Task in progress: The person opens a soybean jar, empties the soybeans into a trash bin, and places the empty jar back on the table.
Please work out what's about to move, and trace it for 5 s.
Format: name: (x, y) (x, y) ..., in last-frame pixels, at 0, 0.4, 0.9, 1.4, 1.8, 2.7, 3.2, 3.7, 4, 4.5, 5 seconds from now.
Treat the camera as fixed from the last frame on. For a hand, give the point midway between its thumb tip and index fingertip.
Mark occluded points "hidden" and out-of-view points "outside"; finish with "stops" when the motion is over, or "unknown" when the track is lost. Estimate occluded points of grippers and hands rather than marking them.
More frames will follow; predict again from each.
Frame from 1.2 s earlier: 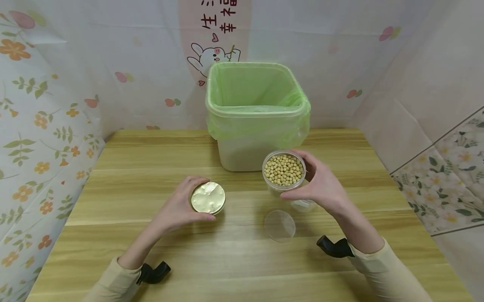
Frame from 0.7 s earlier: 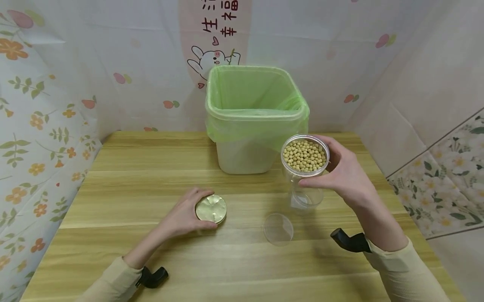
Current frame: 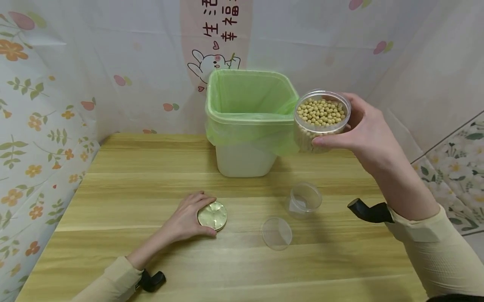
clear plastic jar: (321, 120) (320, 94) (313, 75) (305, 68) (297, 65) (279, 59) (277, 63) (274, 63) (275, 62) stops
left hand: (218, 217) (216, 216) (216, 204) (211, 153) (204, 109) (215, 106) stops
right hand: (321, 120) (322, 92) (313, 73) (305, 62) (296, 58) (277, 52) (274, 57) (272, 59) (274, 57) stops

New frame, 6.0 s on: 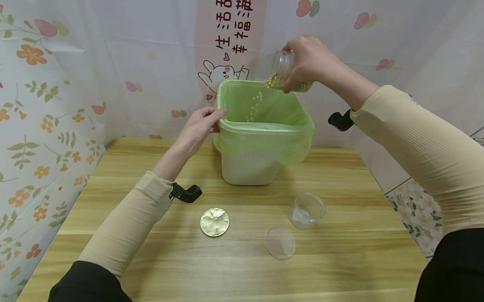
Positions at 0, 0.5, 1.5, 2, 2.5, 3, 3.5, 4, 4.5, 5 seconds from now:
clear plastic jar: (290, 70) (290, 69) (288, 69) (286, 71) (285, 71) (283, 72) (277, 72) (274, 73) (294, 76) (320, 83)
right hand: (287, 68) (288, 67) (285, 70) (283, 72) (283, 72) (283, 73) (281, 63) (278, 65) (294, 75) (320, 82)

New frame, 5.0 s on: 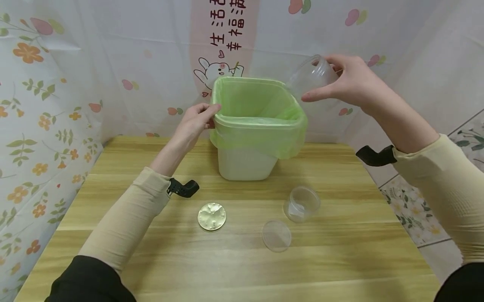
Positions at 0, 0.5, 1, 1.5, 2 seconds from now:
clear plastic jar: (312, 80) (317, 119) (279, 166) (254, 206) (238, 230)
left hand: (222, 108) (219, 108) (212, 112) (208, 130) (216, 147)
right hand: (312, 78) (317, 114) (281, 165) (256, 204) (243, 228)

